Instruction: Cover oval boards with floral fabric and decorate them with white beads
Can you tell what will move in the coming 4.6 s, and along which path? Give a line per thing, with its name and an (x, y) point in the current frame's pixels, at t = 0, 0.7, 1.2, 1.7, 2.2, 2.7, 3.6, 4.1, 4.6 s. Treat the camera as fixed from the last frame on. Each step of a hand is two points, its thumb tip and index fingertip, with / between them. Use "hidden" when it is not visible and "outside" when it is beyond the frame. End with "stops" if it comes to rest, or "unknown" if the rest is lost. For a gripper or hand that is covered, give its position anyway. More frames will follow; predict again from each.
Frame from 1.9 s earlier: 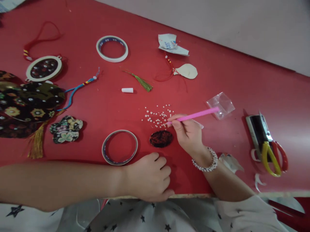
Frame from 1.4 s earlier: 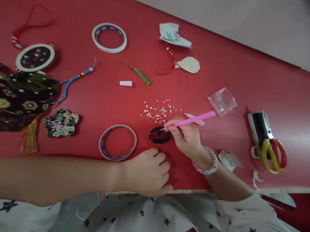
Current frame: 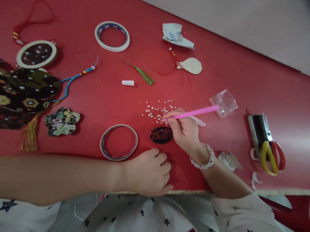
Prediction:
pink bead picker pen: (191, 113) (180, 111) (195, 111) (198, 131) (192, 132) (231, 131) (202, 141) (206, 145) (198, 148)
small clear glue tube: (197, 120) (197, 120) (197, 120) (197, 120) (197, 120) (197, 120) (186, 131) (186, 133) (183, 134)
left hand: (172, 186)/(161, 176) (172, 186)/(161, 176) (172, 185)/(161, 175) (172, 185)/(161, 176) (172, 183)/(161, 175) (168, 181)/(162, 174) (166, 177)/(167, 156) stops
right hand: (170, 119)/(164, 120) (163, 118)/(158, 120) (173, 117)/(166, 118) (176, 135)/(170, 137) (174, 137)/(169, 138) (208, 119)/(204, 116) (186, 135)/(190, 130) (186, 136)/(194, 135) (186, 136)/(188, 139)

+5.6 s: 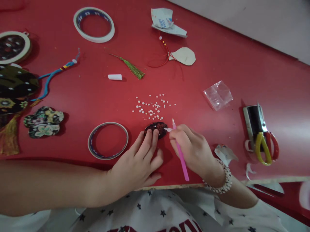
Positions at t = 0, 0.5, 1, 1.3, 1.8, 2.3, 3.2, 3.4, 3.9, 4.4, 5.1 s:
pink bead picker pen: (180, 151) (177, 161) (199, 124) (201, 124) (205, 120) (196, 89) (193, 94) (193, 94) (200, 98) (192, 94) (205, 118)
small clear glue tube: (171, 131) (176, 122) (181, 114) (185, 112) (187, 114) hidden hidden hidden (185, 111) stops
right hand: (174, 135)/(171, 142) (170, 138)/(164, 143) (183, 114)/(188, 114) (186, 113)/(191, 111) (193, 109)/(194, 105) (177, 96)/(172, 98) (176, 99)/(170, 100) (175, 99)/(170, 100) (180, 100)/(175, 100) (174, 99)/(169, 101) (180, 119)/(174, 120)

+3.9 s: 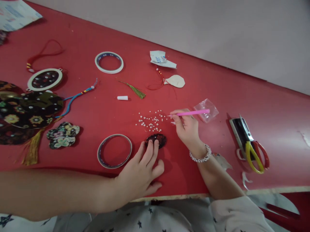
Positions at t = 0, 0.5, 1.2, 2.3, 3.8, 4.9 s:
pink bead picker pen: (189, 113) (183, 110) (194, 130) (202, 134) (195, 146) (190, 151)
small clear glue tube: (177, 124) (177, 124) (177, 124) (177, 124) (173, 137) (172, 143)
dark floral fabric-covered oval board: (155, 141) (156, 141) (156, 142) (156, 141) (153, 156) (158, 151)
left hand: (161, 183)/(160, 162) (161, 183)/(159, 163) (161, 183)/(160, 162) (162, 182)/(160, 166) (157, 179)/(166, 170) (158, 176)/(156, 161)
right hand: (174, 116)/(170, 115) (170, 115)/(166, 116) (175, 131)/(170, 132) (187, 127)/(189, 121) (178, 137)/(177, 135) (172, 143)/(173, 142)

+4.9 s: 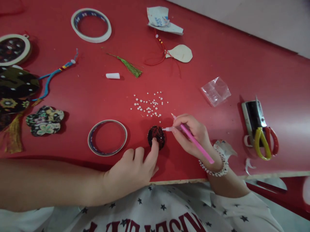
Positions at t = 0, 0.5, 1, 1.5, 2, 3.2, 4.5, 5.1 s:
pink bead picker pen: (193, 139) (183, 140) (181, 142) (186, 145) (183, 150) (175, 165) (187, 150) (180, 149)
small clear glue tube: (172, 130) (164, 128) (163, 130) (163, 129) (163, 130) hidden (167, 133) (161, 132)
left hand: (156, 163)/(155, 147) (156, 161)/(159, 143) (157, 161)/(156, 143) (157, 160)/(156, 145) (157, 160)/(156, 143) (158, 163)/(153, 149) (158, 161)/(157, 144) (158, 162)/(157, 145)
right hand: (173, 130)/(173, 128) (167, 129)/(167, 129) (167, 130)/(167, 131) (166, 129)/(172, 133) (170, 131)/(170, 138) (160, 143)/(161, 151) (169, 134)/(170, 136) (166, 134)/(164, 137)

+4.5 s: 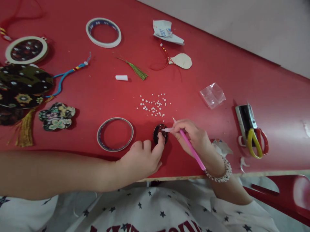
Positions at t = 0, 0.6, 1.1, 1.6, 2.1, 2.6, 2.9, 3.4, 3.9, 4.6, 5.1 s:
pink bead picker pen: (189, 145) (184, 145) (189, 144) (196, 133) (191, 115) (187, 115) (188, 115) (189, 117) (190, 118) (187, 118) (188, 123)
small clear glue tube: (171, 130) (166, 129) (172, 129) (182, 119) hidden hidden hidden hidden hidden hidden (183, 119)
right hand: (173, 131)/(174, 133) (170, 131)/(169, 134) (173, 130)/(174, 132) (186, 121)/(189, 119) (170, 116)/(164, 119) (167, 118)/(162, 123) (168, 119)/(163, 123) (168, 119)/(163, 124) (168, 120)/(163, 123) (167, 122)/(164, 127) (166, 124)/(163, 129)

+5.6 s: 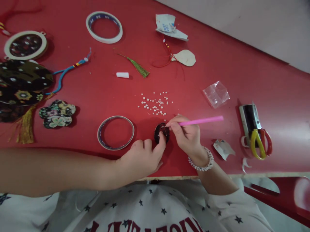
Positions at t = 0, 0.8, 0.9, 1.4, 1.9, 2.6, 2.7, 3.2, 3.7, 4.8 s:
pink bead picker pen: (196, 122) (194, 120) (195, 119) (198, 139) (178, 133) (177, 134) (178, 134) (178, 134) (177, 135) (175, 133)
right hand: (172, 123)/(167, 127) (171, 122)/(166, 126) (172, 121)/(167, 126) (175, 124)/(169, 122) (166, 127)/(170, 128) (167, 128)/(168, 130) (167, 128)/(169, 130) (167, 127)/(169, 130) (166, 128)/(168, 130) (164, 128)/(167, 128)

